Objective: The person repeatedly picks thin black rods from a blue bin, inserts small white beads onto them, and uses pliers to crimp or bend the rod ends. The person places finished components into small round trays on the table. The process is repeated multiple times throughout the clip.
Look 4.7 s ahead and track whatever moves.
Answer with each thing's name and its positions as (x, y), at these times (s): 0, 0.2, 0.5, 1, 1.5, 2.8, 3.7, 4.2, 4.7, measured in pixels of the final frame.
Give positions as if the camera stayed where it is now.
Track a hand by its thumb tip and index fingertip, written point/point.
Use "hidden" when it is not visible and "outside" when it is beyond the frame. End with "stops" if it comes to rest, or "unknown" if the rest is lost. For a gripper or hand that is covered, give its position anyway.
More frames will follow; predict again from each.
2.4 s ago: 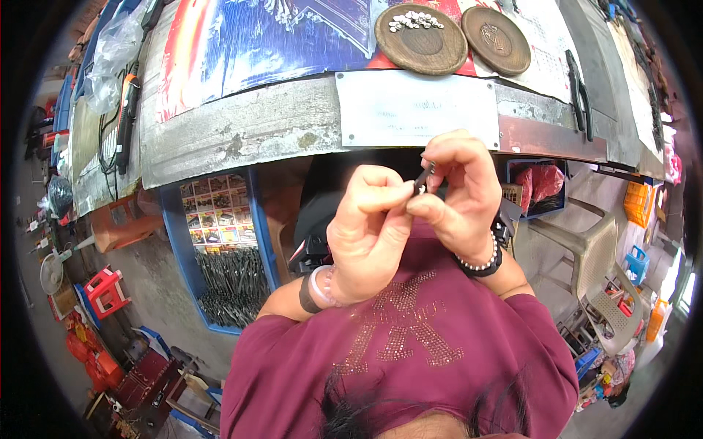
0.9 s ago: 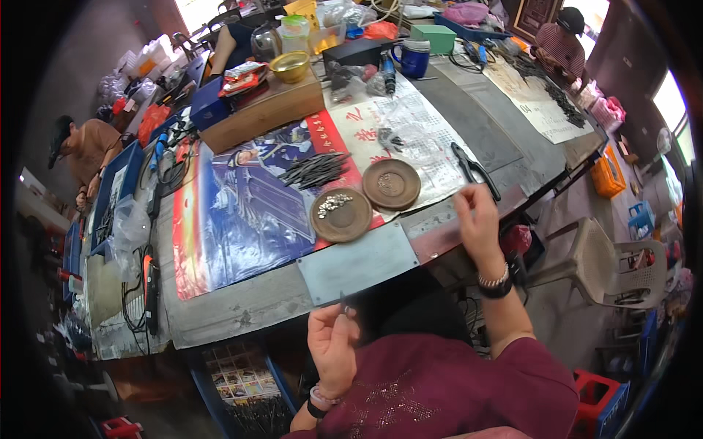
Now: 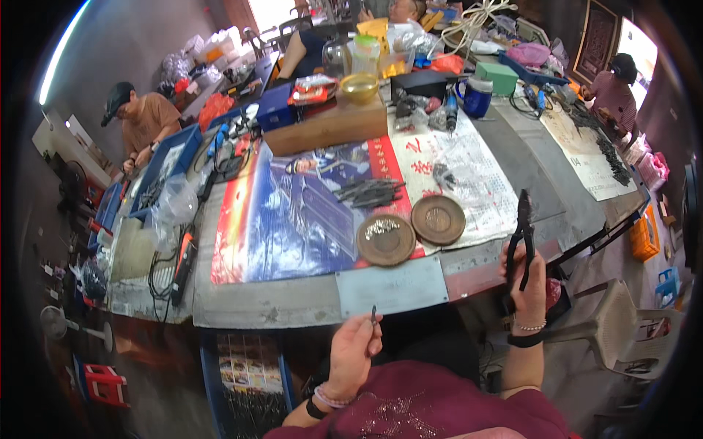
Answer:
black pliers: (523, 233) (488, 275) (420, 305) (408, 336) (403, 337) (401, 347) (510, 220) (507, 208) (507, 208)
thin black rod: (373, 318) (374, 326) (365, 333) (357, 325) (361, 324) (367, 329) (364, 322) (371, 320) (369, 310)
left hand: (367, 321)/(377, 318) (371, 324)/(377, 323) (359, 329)/(367, 328) (349, 323)/(357, 327) (354, 326)/(359, 330) (360, 332)/(363, 337) (360, 330)/(364, 326) (367, 334)/(369, 322) (364, 332)/(362, 321)
right hand: (536, 257)/(515, 255) (508, 302)/(486, 306) (416, 340)/(413, 328) (422, 369)/(411, 339) (426, 368)/(409, 338) (429, 368)/(412, 347) (502, 251)/(512, 238) (475, 239)/(479, 230) (368, 312)/(377, 322)

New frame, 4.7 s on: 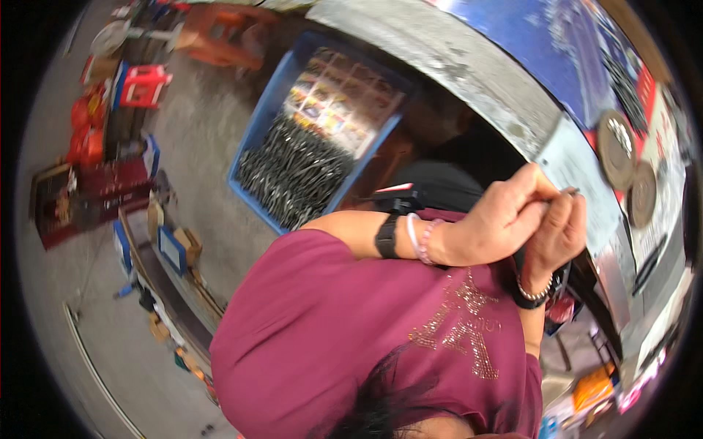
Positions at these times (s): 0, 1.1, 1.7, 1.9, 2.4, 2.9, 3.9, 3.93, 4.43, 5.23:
thin black rod: hidden hidden hidden hidden hidden (605, 91) (543, 210) (544, 211) (524, 198) (518, 185)
left hand: (542, 207)/(554, 196) (324, 182)/(324, 177) (344, 158)/(347, 149) (419, 131)/(431, 123) (594, 103)/(599, 98) (598, 87)/(600, 80) (522, 210)/(537, 191) (524, 212)/(538, 187) (525, 190)/(531, 182) (525, 178)/(526, 175)
right hand: (560, 191)/(550, 205) (355, 158)/(363, 154) (378, 168)/(383, 161) (445, 201)/(453, 194) (564, 284)/(566, 281) (560, 274)/(562, 271) (566, 220)/(564, 208) (567, 221)/(564, 210) (577, 227)/(580, 221) (624, 166)/(626, 157)

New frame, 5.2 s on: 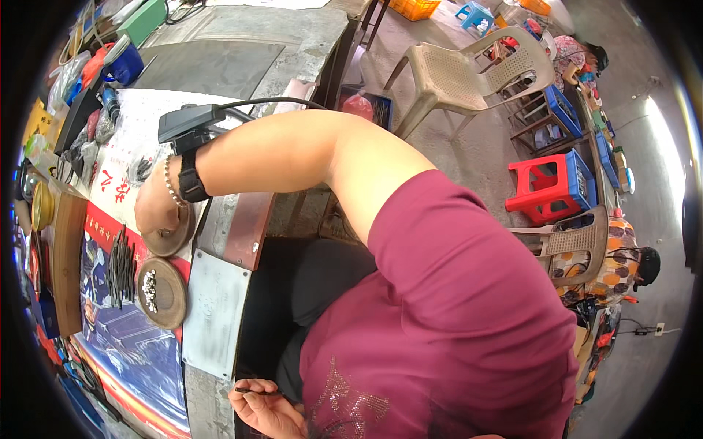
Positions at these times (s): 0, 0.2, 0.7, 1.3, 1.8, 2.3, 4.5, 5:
thin black rod: (253, 391) (252, 392) (258, 374) (255, 379) (261, 379) (254, 366) (256, 365) (266, 361)
left hand: (245, 393)/(243, 386) (246, 393)/(243, 383) (260, 381)/(261, 370) (255, 383)/(256, 374) (262, 384)/(259, 375) (246, 371)/(252, 362) (259, 370)/(268, 371) (266, 371)/(266, 357)
right hand: (169, 224)/(163, 220) (168, 223)/(162, 217) (178, 184)/(174, 180) (185, 198)/(183, 192) (167, 202)/(169, 200) (236, 334)/(231, 330) (261, 369)/(259, 361) (229, 317)/(221, 314)

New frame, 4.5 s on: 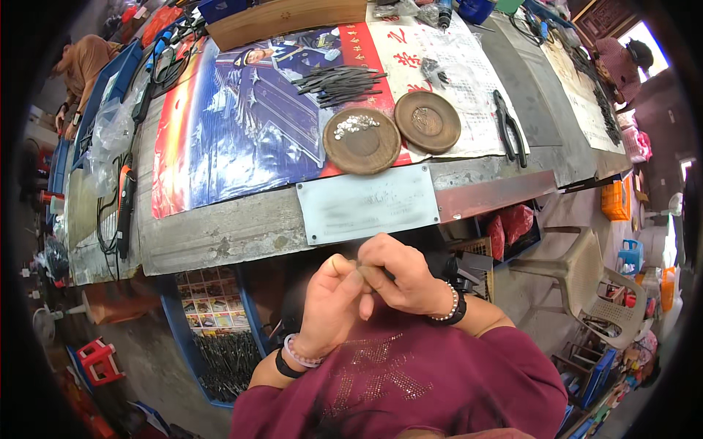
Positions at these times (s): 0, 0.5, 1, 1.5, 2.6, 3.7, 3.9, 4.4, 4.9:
thin black rod: (358, 267) (372, 275) (365, 266) (358, 256) (354, 265) (368, 275) (361, 277) (358, 276) (356, 282)
left hand: (355, 272)/(354, 280) (362, 279)/(374, 272) (359, 278)/(367, 266) (346, 248)/(359, 249) (346, 273)/(345, 267) (364, 278)/(374, 269) (361, 279)/(366, 272) (354, 281)/(360, 273) (353, 283)/(358, 279)
right hand: (359, 274)/(368, 268) (409, 225)/(404, 215) (438, 89)/(438, 84) (415, 204)/(413, 195) (360, 268)/(365, 260) (432, 172)/(429, 162) (451, 89)/(454, 89) (446, 86)/(446, 83) (463, 83)/(468, 80)

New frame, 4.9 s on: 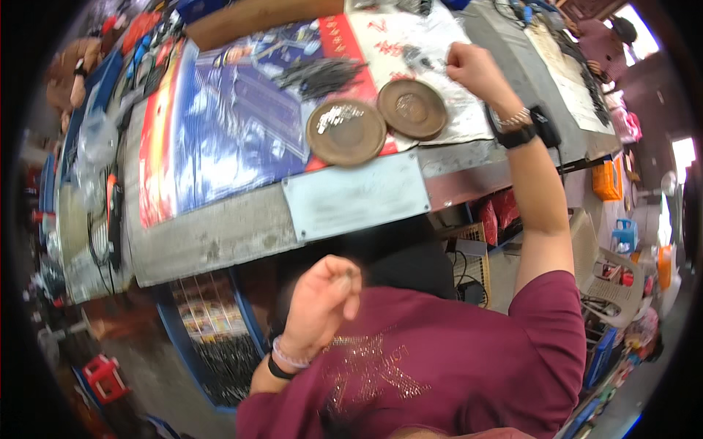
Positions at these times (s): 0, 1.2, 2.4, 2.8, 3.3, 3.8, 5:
black pliers: (491, 119) (491, 119) (491, 119) (491, 119) (493, 101) (489, 133) (327, 193)
thin black rod: (349, 277) (374, 280) (378, 287) (381, 283) (261, 241) (265, 209) (284, 205)
left hand: (346, 278)/(351, 273) (371, 284)/(379, 280) (377, 294)/(385, 281) (379, 291)/(382, 284) (270, 252)/(264, 239) (267, 219)/(264, 208) (284, 208)/(284, 201)
right hand: (447, 69)/(452, 66) (395, 276)/(387, 267) (379, 266)/(393, 282) (379, 265)/(385, 280) (491, 111)/(510, 101) (515, 147)/(489, 153) (356, 218)/(346, 206)

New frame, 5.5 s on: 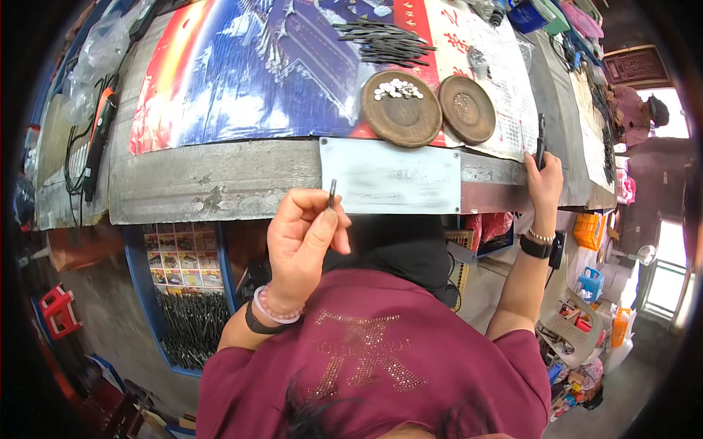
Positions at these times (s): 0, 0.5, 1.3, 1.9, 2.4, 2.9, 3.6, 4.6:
black pliers: (540, 143) (529, 125) (529, 139) stops
thin black rod: (332, 198) (352, 219) (337, 221) (344, 220) (351, 218) (358, 215) (377, 218) (400, 236)
left hand: (329, 213)/(331, 200) (346, 233)/(349, 226) (331, 239)/(335, 228) (338, 237)/(343, 227) (346, 236)/(349, 226) (352, 233)/(355, 223) (370, 233)/(375, 218) (388, 258)/(399, 240)
right hand: (527, 153)/(538, 159) (526, 130)/(533, 131) (416, 102)/(417, 96) (411, 116)/(407, 110) (408, 129)/(405, 121) (410, 149)/(418, 139) (387, 236)/(394, 232) (396, 250)/(410, 237)

